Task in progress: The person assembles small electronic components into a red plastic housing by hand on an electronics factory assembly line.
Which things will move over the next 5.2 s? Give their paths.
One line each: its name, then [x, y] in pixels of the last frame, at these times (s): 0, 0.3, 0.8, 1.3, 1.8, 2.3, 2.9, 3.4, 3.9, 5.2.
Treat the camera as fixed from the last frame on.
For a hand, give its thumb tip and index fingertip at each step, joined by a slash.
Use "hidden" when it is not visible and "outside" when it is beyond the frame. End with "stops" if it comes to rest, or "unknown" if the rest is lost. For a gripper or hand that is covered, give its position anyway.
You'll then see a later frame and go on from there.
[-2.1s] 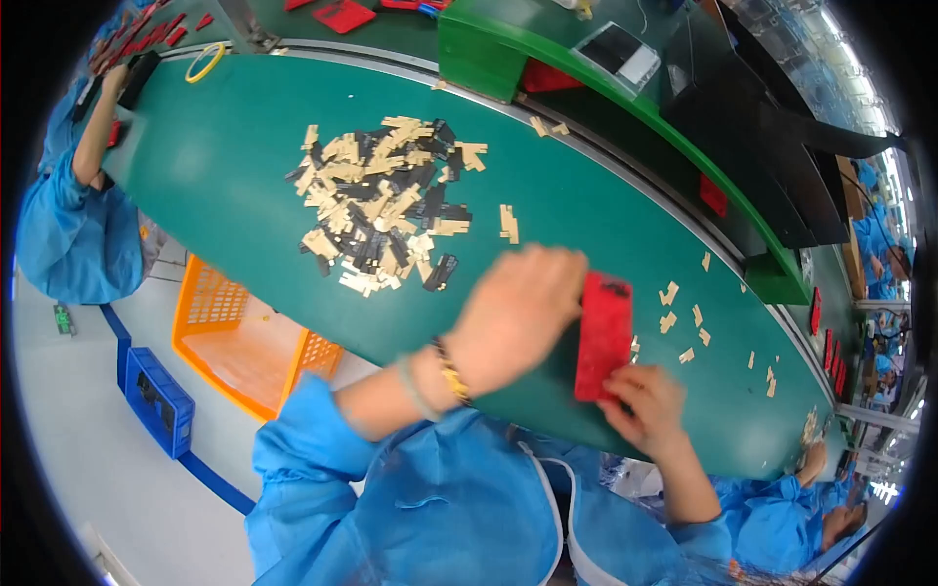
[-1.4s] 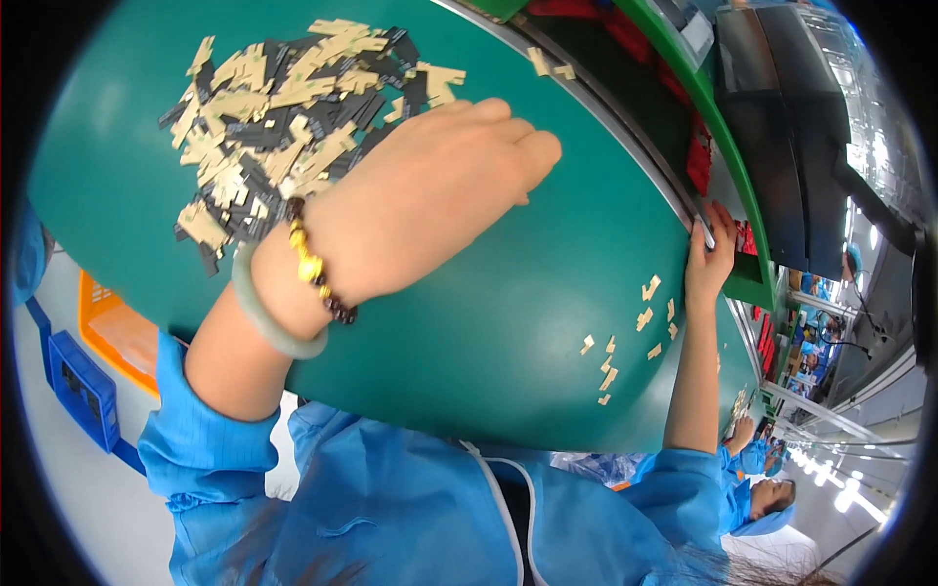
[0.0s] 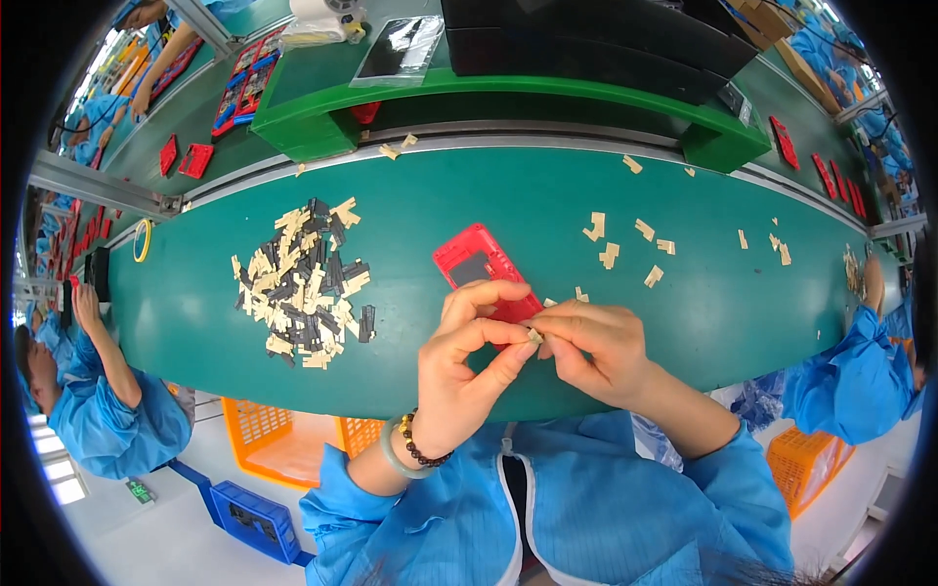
red plastic housing: [485, 275] [485, 275] [485, 275] [485, 275] [495, 292] [491, 290] [497, 289] [487, 292] [471, 287] [495, 101]
small black adhesive strip: [533, 335] [535, 339] [537, 344] [497, 283] [467, 239] [464, 247] [477, 239] [476, 235] [476, 230] hidden
left hand: [532, 353]/[528, 341] [541, 397]/[548, 386] [517, 361]/[525, 352] [492, 331]/[499, 307] [503, 320]/[489, 278] [502, 318]/[488, 273] [503, 312]/[485, 263] [484, 250]/[470, 225] [446, 274]/[453, 232] [400, 264]/[402, 252]
right hand: [543, 342]/[530, 328] [592, 315]/[581, 300] [537, 364]/[551, 340] [532, 327]/[533, 315] [470, 231]/[480, 234] [472, 238]/[481, 243] [504, 250]/[497, 228] [540, 336]/[519, 317] [547, 330]/[524, 318] [579, 208]/[575, 197]

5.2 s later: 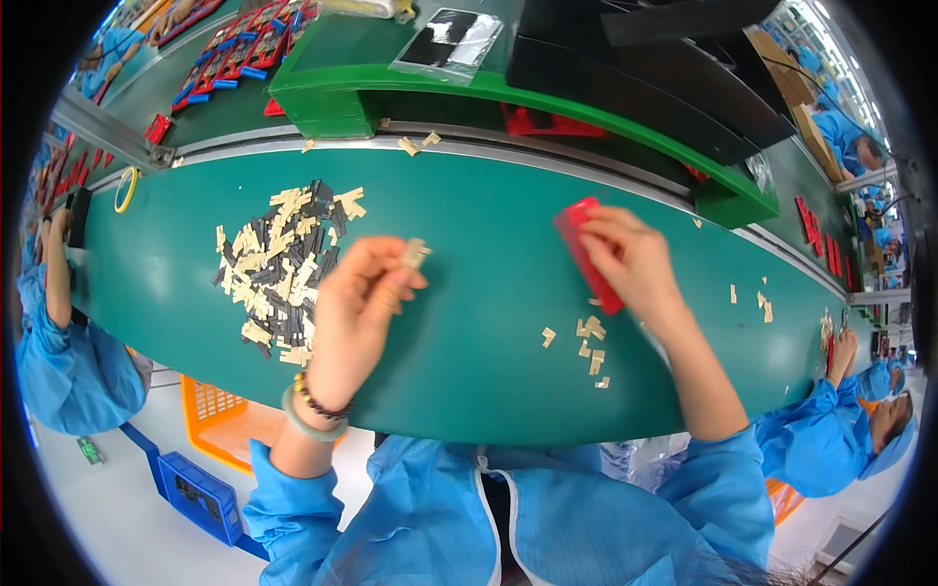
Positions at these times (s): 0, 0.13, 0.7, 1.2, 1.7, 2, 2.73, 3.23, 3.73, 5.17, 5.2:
red plastic housing: [592, 255] [548, 280] [521, 312] [521, 312] [521, 312] [521, 312] [515, 318] [516, 319] [516, 320] [578, 114] [595, 120]
small black adhesive strip: [415, 253] [470, 270] [527, 312] [565, 419] [544, 380] [544, 378] [503, 263] [496, 265] [490, 267] hidden hidden
left hand: [406, 270]/[409, 257] [464, 283]/[462, 274] [510, 322]/[507, 317] [547, 424]/[558, 420] [520, 386]/[535, 378] [525, 377]/[540, 368] [493, 335]/[499, 296] [508, 345]/[509, 307] [507, 343]/[508, 304] [325, 279]/[322, 236] [315, 275]/[313, 233]
right hand: [590, 241]/[588, 229] [560, 285]/[551, 258] [544, 311]/[544, 298] [584, 326]/[582, 319] [551, 390]/[566, 372] [554, 398]/[562, 379] [513, 253]/[524, 256] [504, 257]/[511, 262] [502, 262]/[509, 258] [600, 122]/[607, 111] [620, 111]/[629, 104]

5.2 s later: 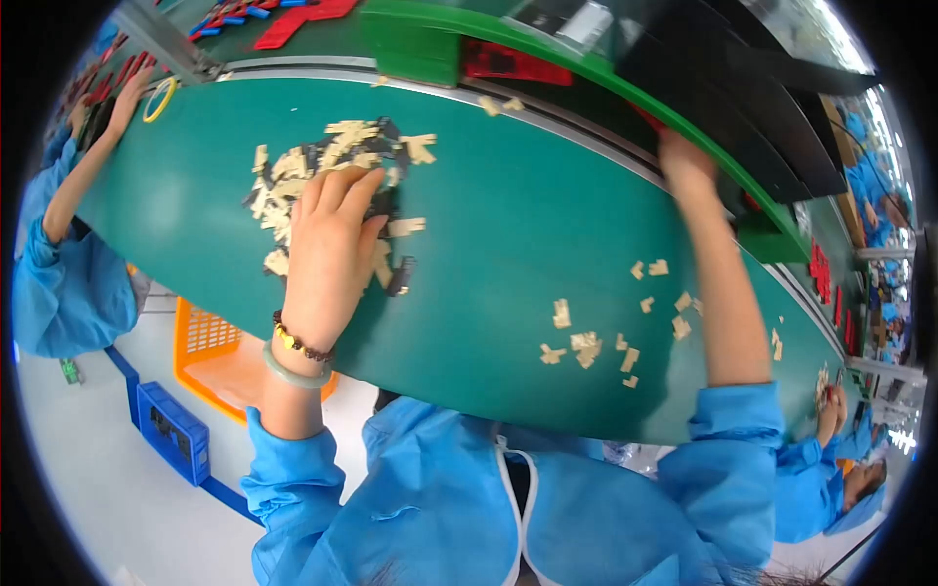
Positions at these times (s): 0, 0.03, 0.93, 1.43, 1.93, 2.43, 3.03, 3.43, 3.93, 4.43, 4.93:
red plastic housing: [649, 120] [661, 130] [580, 92] stops
red plastic housing: hidden hidden [617, 254] [570, 290] stops
small black adhesive strip: hidden hidden hidden [504, 228] [578, 299] [589, 358] [576, 299] [567, 267] [557, 234] [555, 234] hidden
left hand: [373, 221]/[383, 173] [362, 214]/[372, 169] [405, 225]/[409, 221] [479, 234]/[489, 181] [564, 312]/[571, 304] [569, 375]/[589, 363] [553, 304]/[580, 289] [524, 241]/[539, 193] [548, 307]/[562, 271] stops
right hand: [666, 133]/[673, 125] [685, 128]/[692, 123] [613, 313]/[608, 283] [571, 328]/[589, 281] [587, 305]/[592, 292] [642, 306]/[656, 293] [634, 316]/[650, 304] [584, 261]/[592, 252] [565, 232]/[568, 238] stops

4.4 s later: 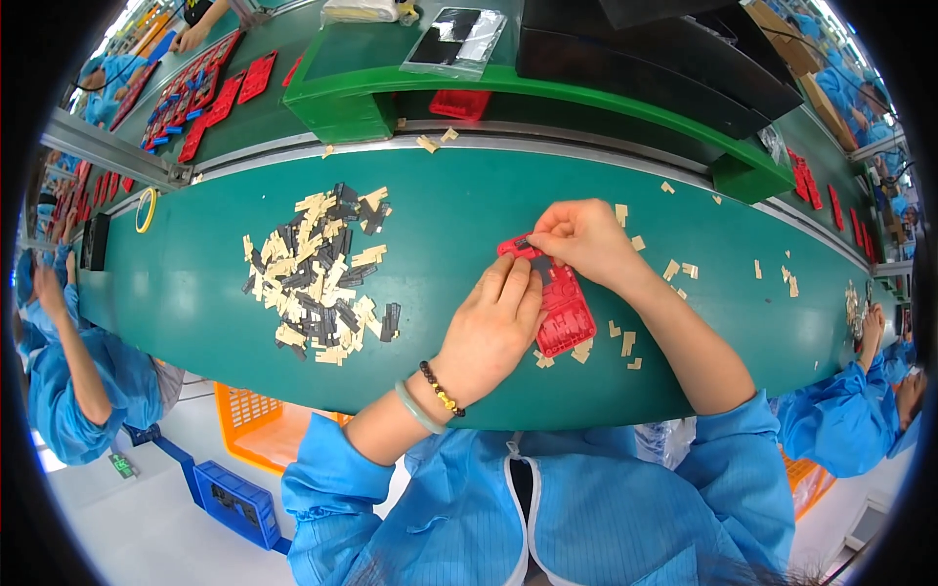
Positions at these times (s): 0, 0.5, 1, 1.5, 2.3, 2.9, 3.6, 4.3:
red plastic housing: [548, 294] [551, 297] [558, 296] [552, 314] [420, 108] stops
red plastic housing: hidden hidden hidden [790, 164] [803, 249] [543, 300] [531, 303] [531, 303]
small black adhesive strip: hidden hidden hidden hidden hidden hidden [489, 285] [595, 373]
left hand: [536, 311]/[535, 276] [532, 311]/[535, 276] [530, 292]/[535, 251] [518, 282]/[520, 243] [485, 144]/[500, 104] [360, 218]/[357, 208] [483, 299]/[497, 289] [577, 379]/[588, 371]
right hand: [533, 237]/[539, 241] [532, 242]/[542, 236] [553, 252]/[561, 238] [772, 196]/[774, 188] [789, 272]/[801, 278] [537, 367]/[522, 328] [510, 292]/[507, 275] [657, 284]/[668, 268]

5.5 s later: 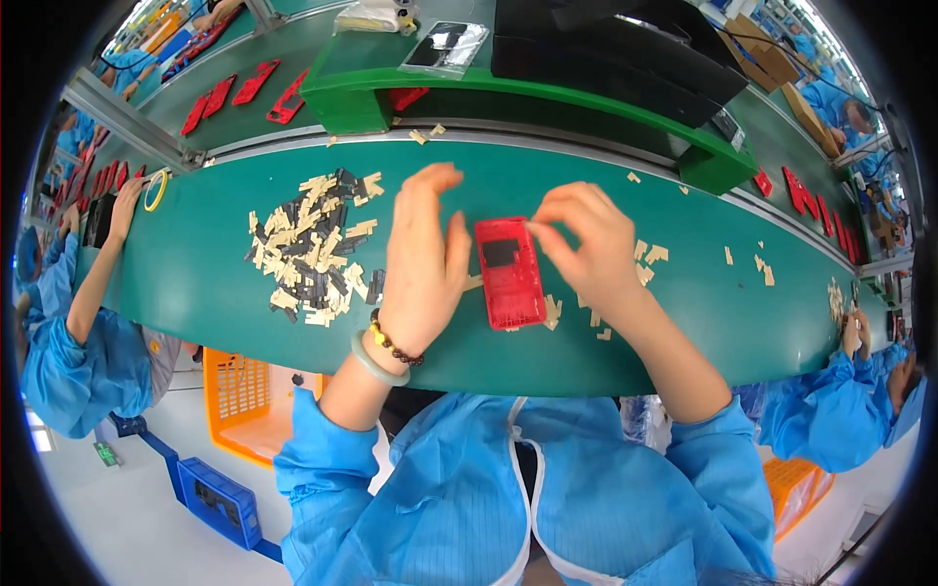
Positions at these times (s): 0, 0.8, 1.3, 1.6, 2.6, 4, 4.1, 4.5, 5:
red plastic housing: [509, 272] [513, 278] [513, 281] [519, 281] [535, 273] [478, 263] [473, 267] [512, 278] [507, 279]
small black adhesive strip: [528, 224] [511, 231] [505, 236] hidden hidden hidden hidden hidden [509, 228]
left hand: [470, 236]/[472, 197] [505, 298]/[506, 266] [503, 301]/[508, 264] [505, 285]/[505, 248] [516, 249]/[517, 220] [482, 220]/[489, 193] [476, 221]/[483, 194] [501, 234]/[511, 209] [502, 215]/[505, 214]
right hand: [530, 235]/[537, 223] [516, 221]/[520, 231] [510, 229]/[513, 236] [513, 222]/[520, 221] [540, 229]/[530, 212] [733, 375]/[735, 348] [735, 380]/[734, 350] [739, 383]/[738, 356] [739, 385]/[744, 354]

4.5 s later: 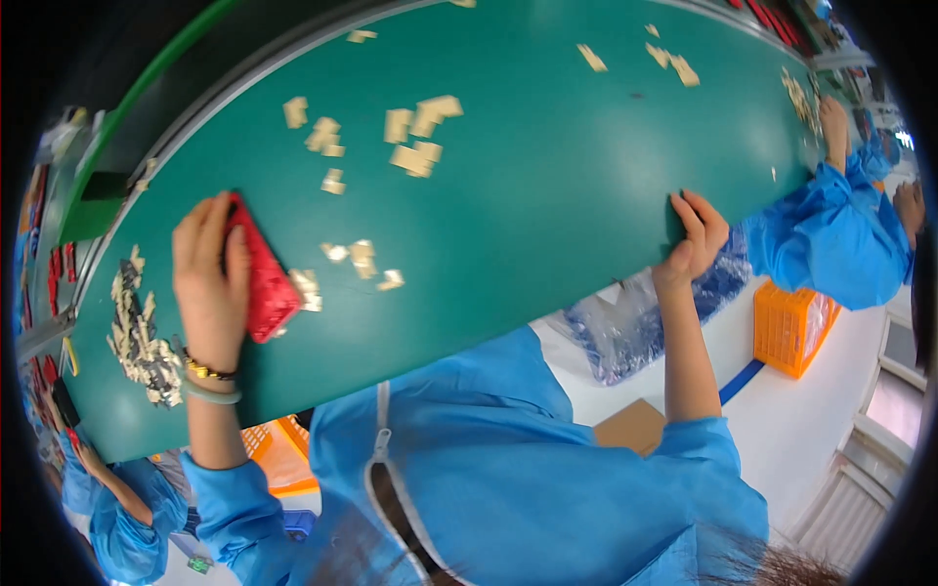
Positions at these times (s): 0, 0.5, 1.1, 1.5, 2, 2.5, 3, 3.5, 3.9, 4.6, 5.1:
red plastic housing: [261, 270] [249, 280] [264, 297] [254, 287] [254, 287] [287, 278] [285, 301] [52, 286] [52, 286] [52, 286] hidden
red plastic housing: hidden hidden hidden hidden hidden outside outside outside [388, 199] [380, 232] [372, 173]
small black adhesive strip: hidden [173, 361] [173, 361] [173, 361] [173, 361] [173, 361] [173, 361] [173, 361] [173, 361] [175, 366] [149, 347]
left hand: [230, 228]/[225, 191] [224, 204]/[227, 200] [264, 231]/[261, 228] [253, 281]/[208, 234] [338, 453]/[323, 444] [312, 350]/[281, 304] [270, 354]/[274, 324] unknown
right hand: [686, 242]/[674, 196] [689, 243]/[685, 188] [706, 218]/[703, 176] [667, 148]/[668, 128] [654, 35]/[681, 59] [617, 60]/[607, 66] outside [719, 52]/[734, 47] [488, 222]/[458, 218] [470, 282]/[446, 271] [463, 201]/[434, 192]

